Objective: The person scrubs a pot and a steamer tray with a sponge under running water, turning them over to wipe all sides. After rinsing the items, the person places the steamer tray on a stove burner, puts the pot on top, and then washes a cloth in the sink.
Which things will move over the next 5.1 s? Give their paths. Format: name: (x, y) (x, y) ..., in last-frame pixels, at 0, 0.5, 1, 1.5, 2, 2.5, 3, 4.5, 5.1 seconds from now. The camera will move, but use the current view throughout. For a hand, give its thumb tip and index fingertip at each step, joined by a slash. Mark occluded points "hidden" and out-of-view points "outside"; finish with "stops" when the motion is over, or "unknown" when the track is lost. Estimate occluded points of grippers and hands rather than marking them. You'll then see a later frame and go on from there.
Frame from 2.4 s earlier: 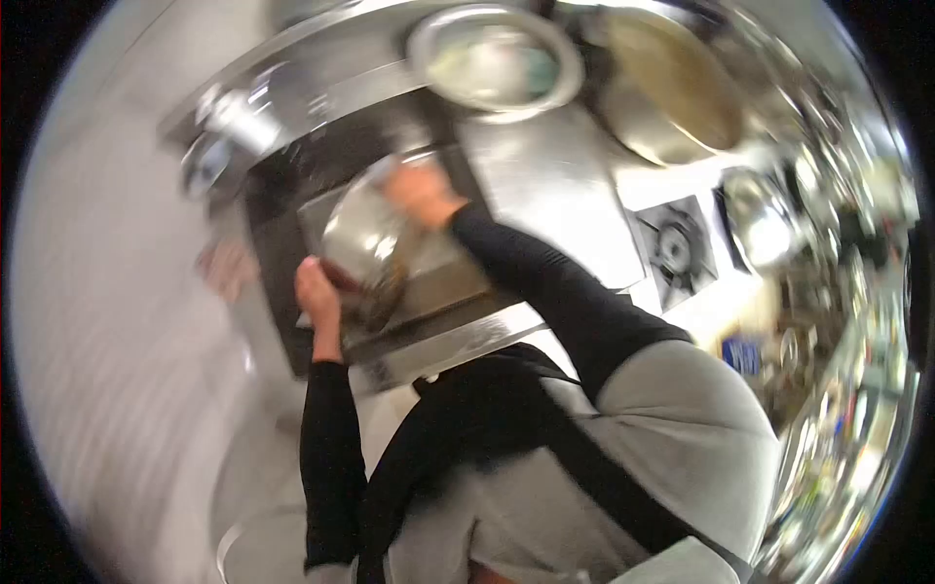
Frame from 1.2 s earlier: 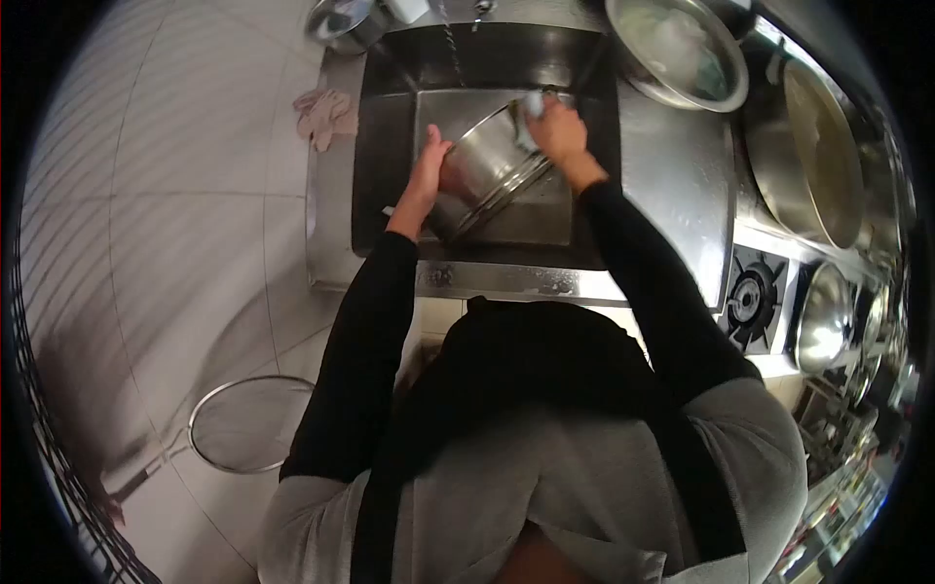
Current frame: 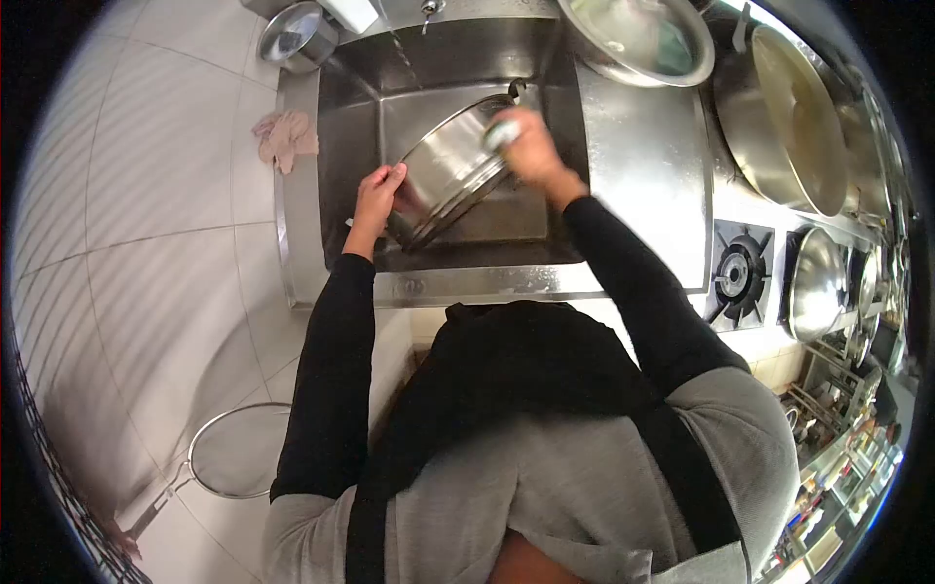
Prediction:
stainless steel steamer pot with two handles: (453, 172) (456, 177) (460, 178) (468, 178) (456, 183) (460, 181) (468, 166) (491, 142) (494, 149)
pale blue and green sponge: (501, 134) (519, 100) (487, 122) (448, 155) (512, 107) (471, 119) (452, 112) (476, 156) (514, 118)
left hand: (401, 161)/(406, 179) (398, 170)/(396, 173) (423, 146)/(408, 173) (408, 159)/(404, 172) (405, 170)/(403, 180) (416, 164)/(414, 169) (428, 160)/(425, 163) (438, 172)/(426, 201) (441, 135)/(443, 164)
right hand: (490, 145)/(482, 137) (503, 116)/(515, 106) (486, 134)/(502, 126) (461, 153)/(476, 141) (484, 103)/(499, 108) (467, 125)/(490, 118) (449, 122)/(469, 107) (479, 145)/(490, 123) (515, 123)/(517, 100)

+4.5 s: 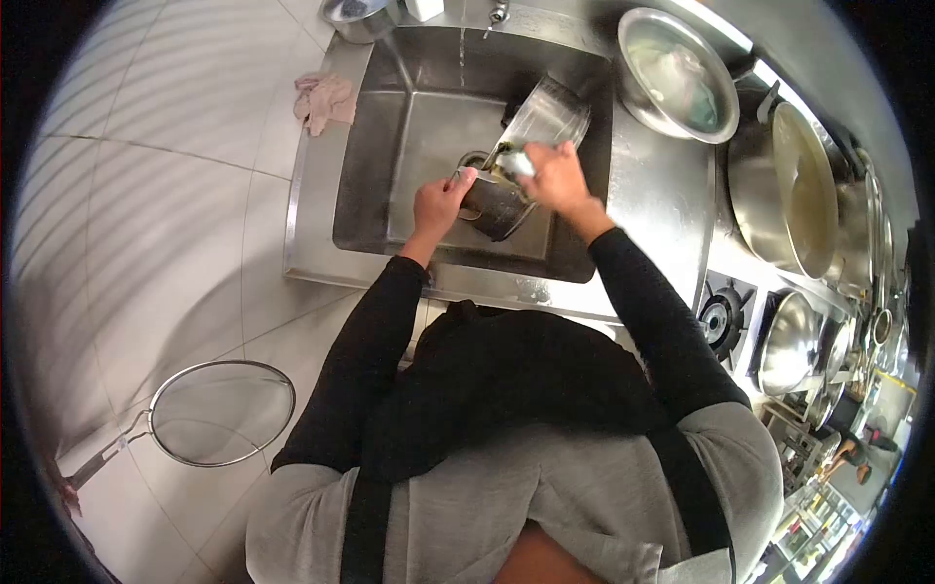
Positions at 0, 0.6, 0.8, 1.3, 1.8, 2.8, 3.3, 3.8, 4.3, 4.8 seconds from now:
stainless steel steamer pot with two handles: (529, 153) (533, 160) (543, 156) (550, 151) (520, 163) (482, 154) (493, 153) (494, 164) (482, 171) (479, 175)
pale blue and green sponge: (514, 162) (558, 136) (553, 130) (526, 185) (530, 116) (498, 84) (469, 187) (514, 159) (545, 150) (541, 158)
left hand: (474, 168)/(452, 194) (488, 134)/(480, 163) (487, 121)/(492, 157) (491, 124)/(497, 156) (464, 136)/(471, 162) (421, 163)/(411, 173) (410, 183)/(395, 193) (485, 115)/(467, 124) (481, 119)/(470, 131) (465, 135)/(450, 151)
right hand: (520, 152)/(535, 136) (557, 141)/(564, 121) (551, 139)/(568, 128) (537, 189)/(537, 167) (519, 117)/(530, 111) (493, 96)/(511, 85) (491, 168)/(505, 152) (508, 158)/(525, 147) (538, 156)/(520, 143) (543, 162)/(524, 152)

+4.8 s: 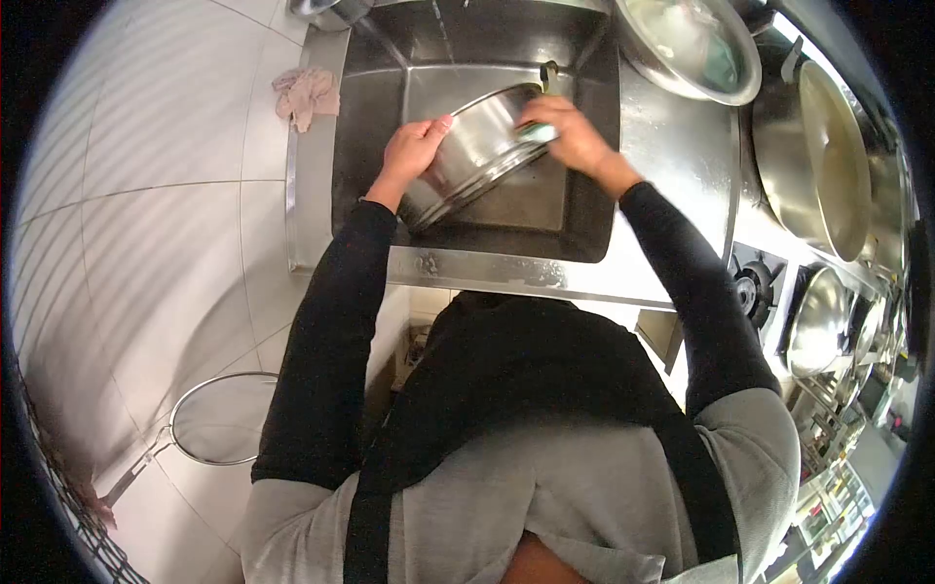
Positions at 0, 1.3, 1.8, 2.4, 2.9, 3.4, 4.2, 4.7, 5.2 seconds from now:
stainless steel steamer pot with two handles: (472, 155) (498, 139) (480, 150) (492, 138) (475, 141) (489, 151) (468, 163) stops
pale blue and green sponge: (536, 131) (562, 83) (512, 92) (475, 180) (498, 139) (551, 113) (537, 102) (510, 115) (544, 99)
left hand: (450, 115)/(439, 132) (449, 115)/(451, 104) (417, 129)/(402, 150) (411, 138)/(400, 153) (395, 160)/(385, 174) (463, 112)/(445, 126) (382, 162)/(383, 165) (478, 123)/(466, 113) (510, 106)/(497, 118)
right hand: (539, 136)/(516, 126) (540, 83)/(558, 80) (519, 97)/(503, 80) (499, 153)/(470, 154) (497, 139)/(481, 132) (547, 121)/(527, 108) (513, 125)/(529, 112) (523, 132)/(533, 108) (555, 112)/(553, 87)

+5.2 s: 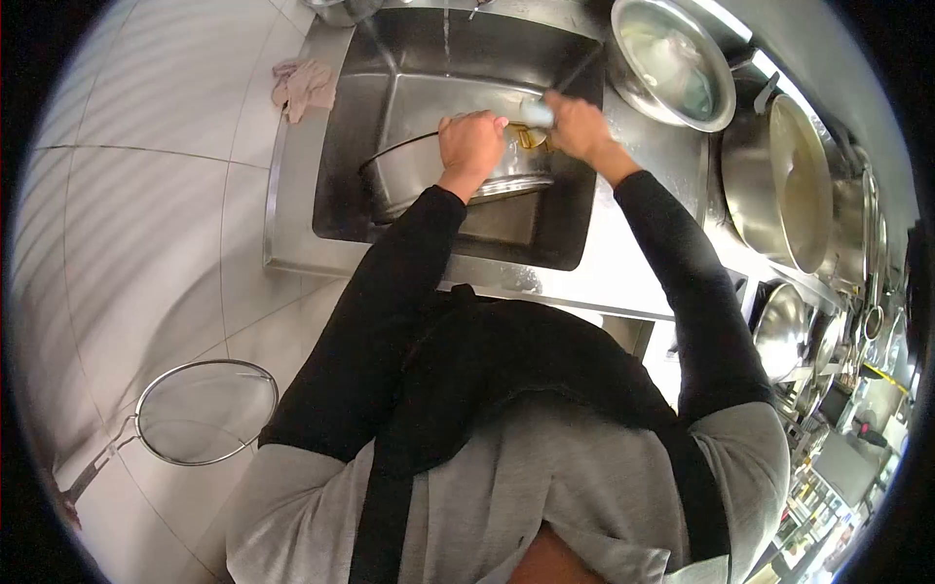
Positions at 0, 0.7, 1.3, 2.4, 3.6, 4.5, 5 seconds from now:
stainless steel steamer pot with two handles: (453, 168) (436, 177) (471, 165) (477, 175) (498, 171) (484, 165) (484, 165)
pale blue and green sponge: (536, 114) (516, 112) (524, 132) (505, 183) (481, 213) (538, 155) (545, 144)
worn dark scouring pad: hidden hidden hidden hidden hidden (510, 153) (502, 125)
left hand: (506, 117)/(491, 127) (491, 114)/(481, 122) (460, 118)/(446, 130) (460, 130)/(445, 138) (453, 130)/(431, 145) (511, 121)/(489, 122) (493, 123)/(486, 117)
right hand: (545, 126)/(545, 103) (531, 120)/(531, 98) (518, 138)/(532, 137) (534, 183)/(519, 159) (488, 195)/(485, 179) (548, 136)/(529, 137) (547, 139)/(533, 130)

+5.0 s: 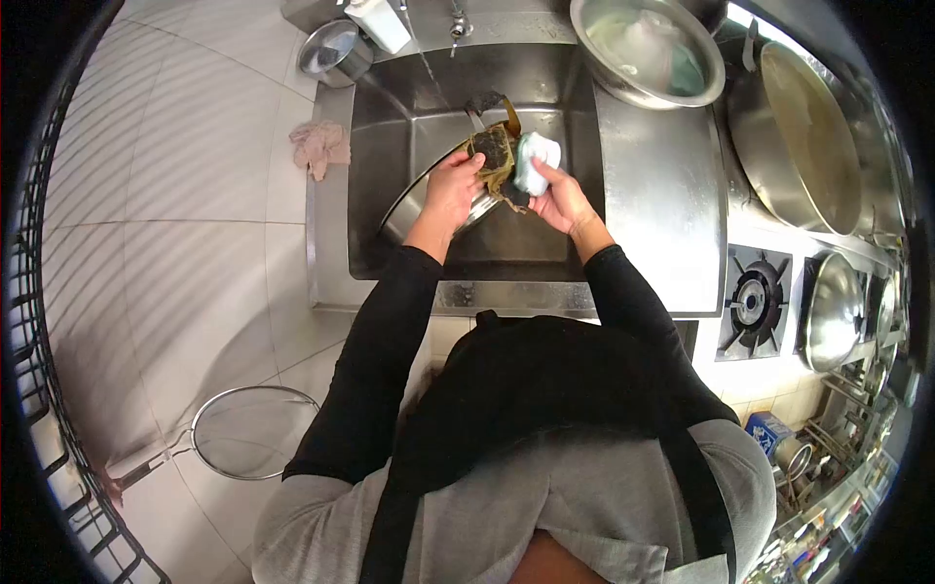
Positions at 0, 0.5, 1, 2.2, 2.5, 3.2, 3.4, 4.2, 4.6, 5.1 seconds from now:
stainless steel steamer pot with two handles: (446, 197) (446, 197) (454, 168) (476, 211) (505, 184) (465, 151) (467, 143) (454, 129) (458, 125) (457, 135)
pale blue and green sponge: (536, 161) (561, 123) (513, 170) (538, 188) (551, 160) (499, 135) (512, 91) (500, 147) (493, 182) (474, 186)
left hand: (482, 152)/(477, 148) (474, 152)/(469, 145) (470, 118)/(454, 100) (515, 150)/(507, 150) (458, 161)/(445, 190) (442, 156)/(440, 187) (449, 147)/(449, 174) (448, 137)/(446, 165) (448, 134)/(452, 155) (436, 130)/(449, 169)
right hand: (536, 156)/(522, 149) (549, 121)/(544, 117) (507, 161)/(508, 152) (532, 174)/(540, 169) (545, 147)/(549, 147) (491, 136)/(509, 120) (507, 101)/(520, 92) (493, 136)/(501, 118) (488, 178)/(496, 162) (476, 187)/(479, 174)

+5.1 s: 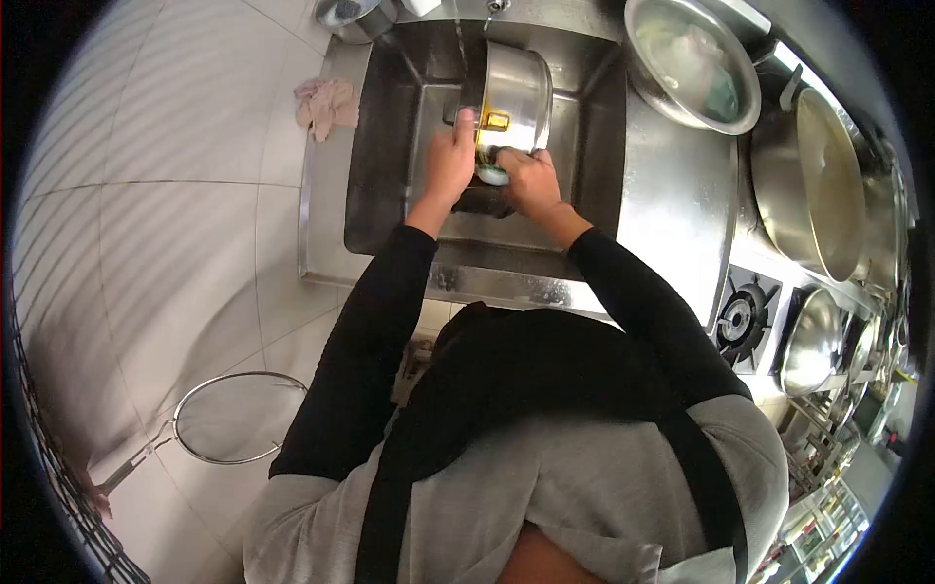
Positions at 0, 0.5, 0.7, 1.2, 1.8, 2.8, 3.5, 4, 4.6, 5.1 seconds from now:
stainless steel steamer pot with two handles: (508, 124) (507, 130) (501, 133) (502, 138) (498, 140) (465, 133) (463, 143) (474, 134) (483, 130) (487, 126)
pale blue and green sponge: (494, 171) (479, 181) (506, 183) (476, 171) (512, 120) (506, 65) (497, 76) (523, 72) (468, 143) (544, 90)
left hand: (467, 107)/(472, 149) (448, 169)/(469, 205) (442, 172)/(458, 209) (445, 182)/(451, 218) (470, 145)/(459, 180) (406, 149)/(402, 158) (404, 145)/(400, 154) (403, 135)/(399, 145) (397, 142)/(387, 151) (454, 92)/(453, 111)
right hand: (495, 172)/(502, 159) (477, 170)/(486, 163) (491, 174)/(500, 161) (489, 169)/(501, 151) (514, 138)/(513, 114) (481, 64)/(498, 58) (487, 90)/(498, 75) (516, 80)/(521, 72) (473, 156)/(454, 146) (527, 79)/(544, 90)

